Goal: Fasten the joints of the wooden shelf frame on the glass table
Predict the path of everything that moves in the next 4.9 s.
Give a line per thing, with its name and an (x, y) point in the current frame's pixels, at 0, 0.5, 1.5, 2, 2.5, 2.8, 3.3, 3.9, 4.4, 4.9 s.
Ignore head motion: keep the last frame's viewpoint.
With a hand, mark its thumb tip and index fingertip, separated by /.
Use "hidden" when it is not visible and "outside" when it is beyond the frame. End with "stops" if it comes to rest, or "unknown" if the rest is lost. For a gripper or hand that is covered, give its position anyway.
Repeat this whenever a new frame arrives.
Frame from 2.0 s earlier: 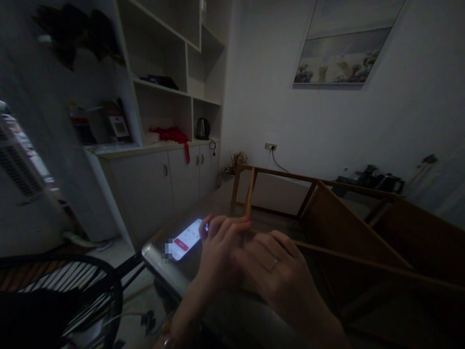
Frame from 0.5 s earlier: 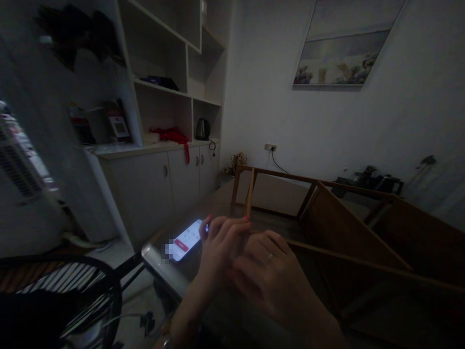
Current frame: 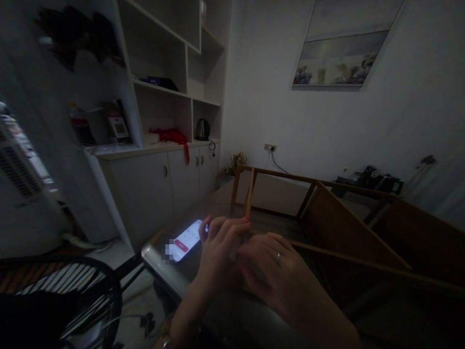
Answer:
right hand: (245, 264)/(238, 262) (252, 264)/(239, 261) (249, 266)/(232, 254) (243, 268)/(226, 248) (245, 269)/(226, 252) (242, 274)/(226, 260) (231, 267)/(233, 267) (239, 260)/(229, 247) (245, 259)/(230, 241) (244, 268)/(230, 255)

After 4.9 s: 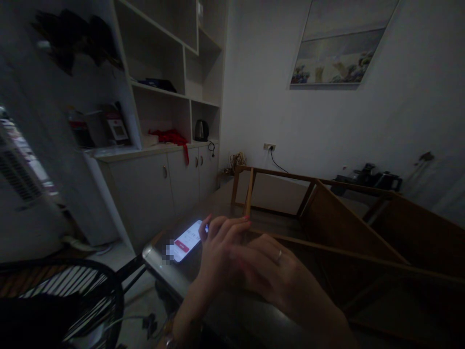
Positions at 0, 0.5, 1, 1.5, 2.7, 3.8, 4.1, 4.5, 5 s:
left hand: (245, 241)/(249, 227) (253, 252)/(250, 227) (250, 247)/(250, 227) (244, 244)/(249, 228) (242, 241)/(250, 227) stops
right hand: (244, 265)/(230, 253) (246, 263)/(241, 262) (246, 261)/(240, 260) (239, 262)/(237, 256) (240, 257)/(235, 241) (240, 254)/(236, 239) (235, 256)/(231, 240) (236, 258)/(228, 244) (237, 263)/(229, 260)

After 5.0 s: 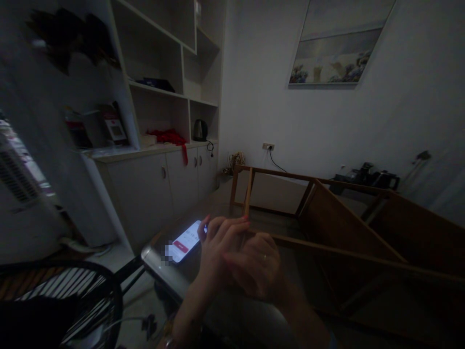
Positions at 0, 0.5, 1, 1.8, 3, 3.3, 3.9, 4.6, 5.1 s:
right hand: (236, 264)/(228, 261) (237, 262)/(230, 255) (239, 266)/(241, 260) (243, 268)/(234, 260) (248, 261)/(242, 263) (244, 260)/(242, 266) (245, 268)/(231, 261) (226, 261)/(239, 265) (240, 252)/(234, 250)

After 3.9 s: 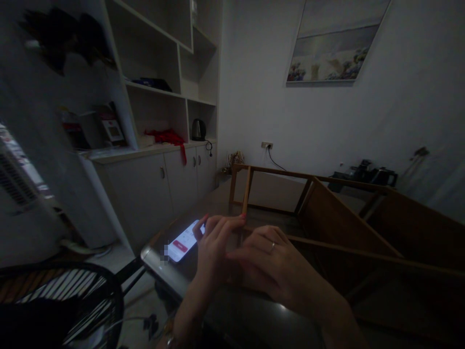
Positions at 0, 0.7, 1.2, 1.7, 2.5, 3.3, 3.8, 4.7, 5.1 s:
right hand: (242, 266)/(228, 259) (224, 259)/(237, 263) (238, 250)/(231, 248) (234, 259)/(226, 254) (243, 255)/(227, 239) (239, 253)/(241, 249) (238, 255)/(238, 253) (240, 253)/(233, 242) (241, 255)/(234, 242)

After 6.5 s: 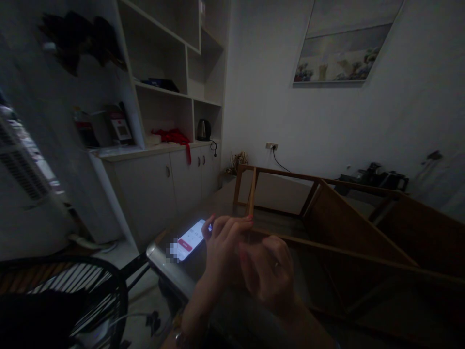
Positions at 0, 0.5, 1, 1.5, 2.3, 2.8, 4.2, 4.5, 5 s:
right hand: (245, 252)/(241, 249) (242, 254)/(239, 251) (254, 247)/(246, 248) (259, 265)/(253, 257) (241, 257)/(237, 251) (243, 252)/(241, 250) (240, 260)/(237, 261) (240, 260)/(237, 259) (248, 263)/(246, 265)

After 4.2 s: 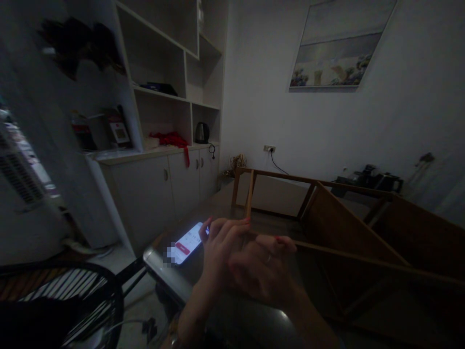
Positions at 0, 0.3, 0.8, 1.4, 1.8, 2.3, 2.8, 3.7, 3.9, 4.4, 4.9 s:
right hand: (236, 263)/(234, 264) (237, 263)/(234, 261) (244, 265)/(242, 267) (240, 257)/(235, 255) (246, 259)/(236, 262) (237, 271)/(237, 259) (238, 265)/(226, 259) (246, 264)/(248, 277) (245, 267)/(243, 274) (247, 266)/(247, 273) (240, 269)/(237, 262)

